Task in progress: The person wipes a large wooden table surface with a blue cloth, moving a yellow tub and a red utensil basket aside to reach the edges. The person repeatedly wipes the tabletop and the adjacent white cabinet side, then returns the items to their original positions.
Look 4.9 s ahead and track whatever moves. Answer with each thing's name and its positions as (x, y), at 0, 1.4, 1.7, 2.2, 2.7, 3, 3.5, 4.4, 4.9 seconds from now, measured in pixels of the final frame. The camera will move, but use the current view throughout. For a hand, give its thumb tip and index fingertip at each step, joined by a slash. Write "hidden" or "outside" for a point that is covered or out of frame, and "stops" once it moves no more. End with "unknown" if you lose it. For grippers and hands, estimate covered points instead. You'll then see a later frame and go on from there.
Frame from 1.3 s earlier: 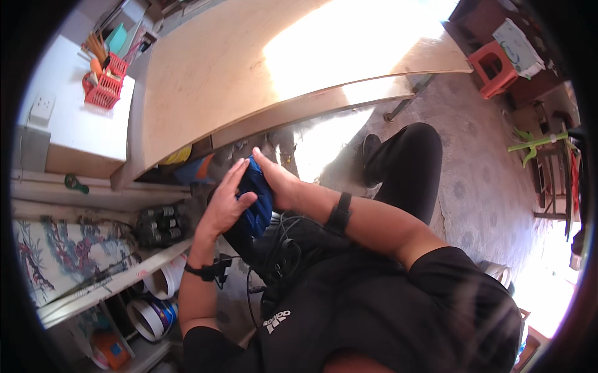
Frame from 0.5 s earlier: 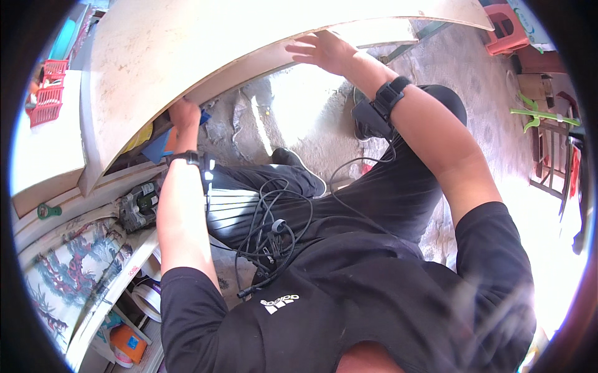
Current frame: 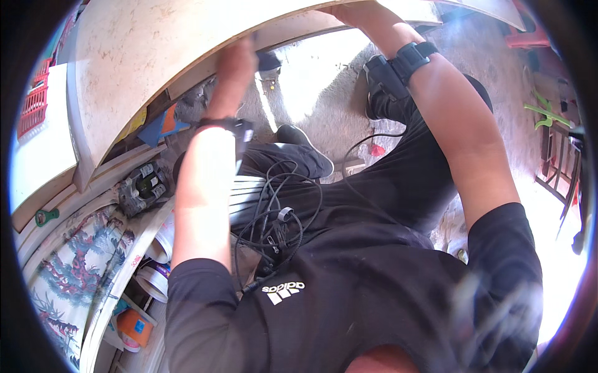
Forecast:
blue cloth: (265, 62) (250, 68) (179, 110) (293, 25) (382, 17) (389, 21) (421, 21) (256, 62) (316, 39)
left hand: (241, 46)/(245, 37) (236, 59)/(236, 43) (167, 94)/(161, 83) (296, 31)/(295, 18) (397, 2)/outside outside (424, 20)/(430, 12) (241, 47)/(235, 35) (309, 33)/(311, 19)

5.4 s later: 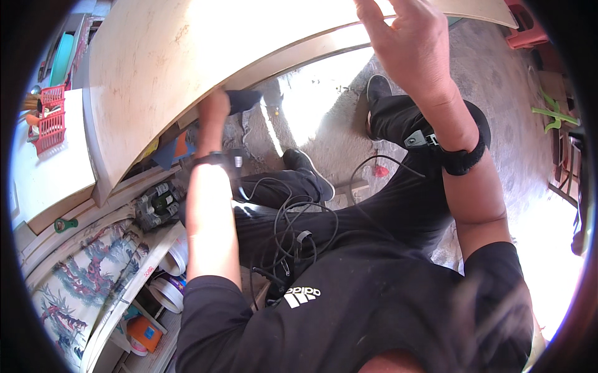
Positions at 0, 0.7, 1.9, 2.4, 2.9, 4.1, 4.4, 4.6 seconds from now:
blue cloth: (241, 100) (236, 110) (323, 69) (300, 55) (426, 30) (135, 201) (108, 185) (130, 188)
left hand: (222, 82)/(216, 72) (226, 106)/(219, 94) (303, 65)/(301, 66) (314, 75)/(305, 71) (404, 59)/(397, 52) (117, 215)/(112, 197) (121, 188)/(113, 176) (111, 191)/(106, 178)
right hand: (358, 0)/outside outside outside outside (509, 10)/outside (227, 105)/(191, 70) (235, 47)/(220, 26) (241, 47)/(222, 28)

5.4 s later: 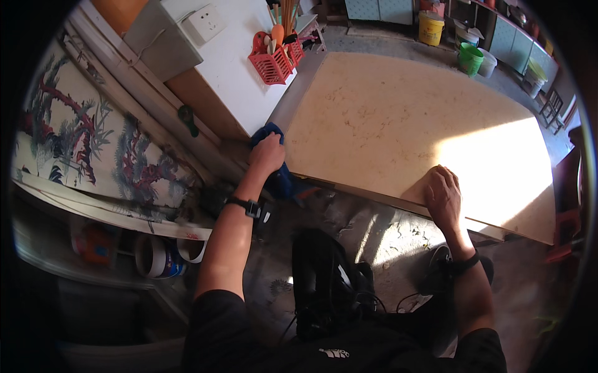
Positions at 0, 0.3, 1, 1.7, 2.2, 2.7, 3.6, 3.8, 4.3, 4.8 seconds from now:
blue cloth: (275, 159) (277, 144) (260, 171) (282, 117) (281, 103) (290, 84) (243, 75) (253, 88) (235, 78) (230, 105)
left hand: (277, 145)/(276, 139) (280, 116)/(280, 114) (258, 147)/(262, 139) (287, 92)/(286, 86) (277, 102)/(282, 83) (289, 83)/(291, 67) (239, 70)/(237, 49) (251, 81)/(250, 66) (228, 69)/(229, 55) (220, 107)/(219, 84)
right hand: (430, 189)/(434, 172) (428, 193)/(433, 174) (426, 194)/(431, 174) (425, 197)/(433, 174) (424, 200)/(433, 175) (424, 202)/(432, 177) (425, 195)/(431, 173) stops

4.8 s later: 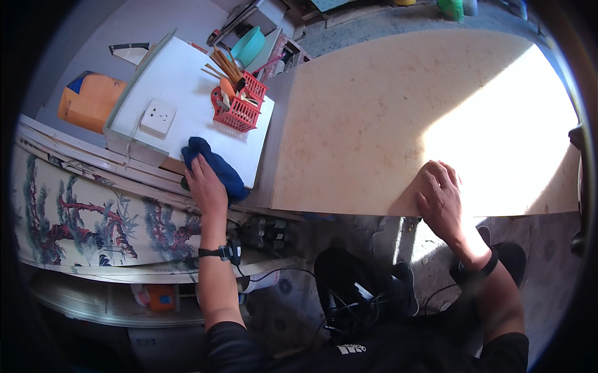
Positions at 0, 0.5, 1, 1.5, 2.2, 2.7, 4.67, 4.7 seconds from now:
blue cloth: (216, 168) (207, 128) (201, 154) (249, 171) (415, 180) (430, 166) stops
left hand: (208, 172)/(198, 155) (199, 129)/(188, 111) (192, 160)/(179, 144) (249, 175)/(244, 165) (397, 198)/(387, 163) (292, 198)/(295, 196) (285, 248)/(293, 241) (283, 252)/(290, 244)
right hand: (425, 196)/(425, 172) (426, 196)/(425, 172) (425, 196)/(425, 172) (424, 196)/(425, 172) (408, 190)/(415, 147) (430, 171)/(438, 145) stops

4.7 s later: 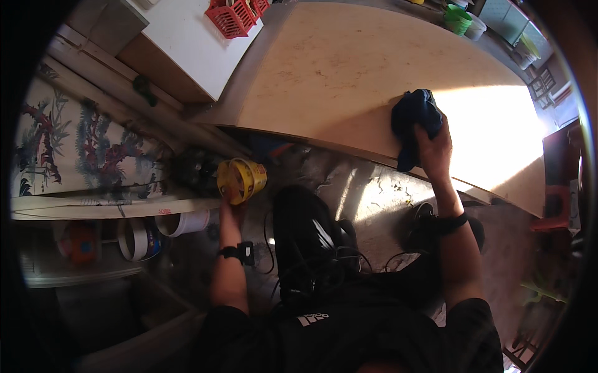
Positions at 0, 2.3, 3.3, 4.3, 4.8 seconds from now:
blue cloth: (415, 123) (489, 99) stops
yellow tub: (241, 180) (244, 65) stops
left hand: (226, 188)/(233, 182) (353, 223)/(355, 217) (484, 203)/(469, 206) (535, 134)/(529, 140) (547, 112)/(544, 116)
right hand: (418, 125)/(430, 107) (545, 170)/(545, 159) unknown

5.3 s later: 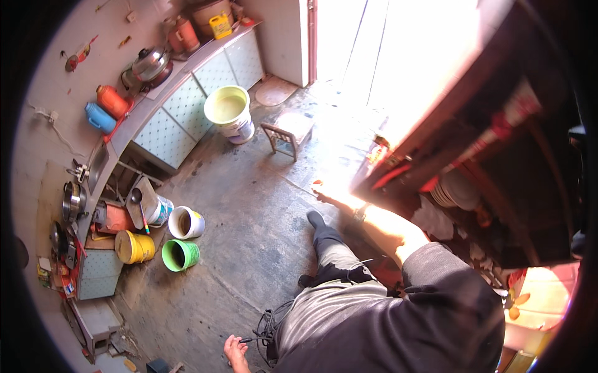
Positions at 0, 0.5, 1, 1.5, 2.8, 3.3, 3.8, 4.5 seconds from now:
small wooden chair: (288, 133) (290, 130) (294, 141) (251, 220) (208, 339) (211, 348) stops
left hand: (236, 340)/(234, 336) (268, 330)/(271, 333) (314, 353)/(320, 355) (324, 333)/(327, 330) outside outside outside outside
right hand: (312, 187)/(313, 189) (295, 148)/(299, 135) (296, 144)/(297, 141) (255, 212)/(254, 209) (182, 340)/(181, 339) outside outside outside

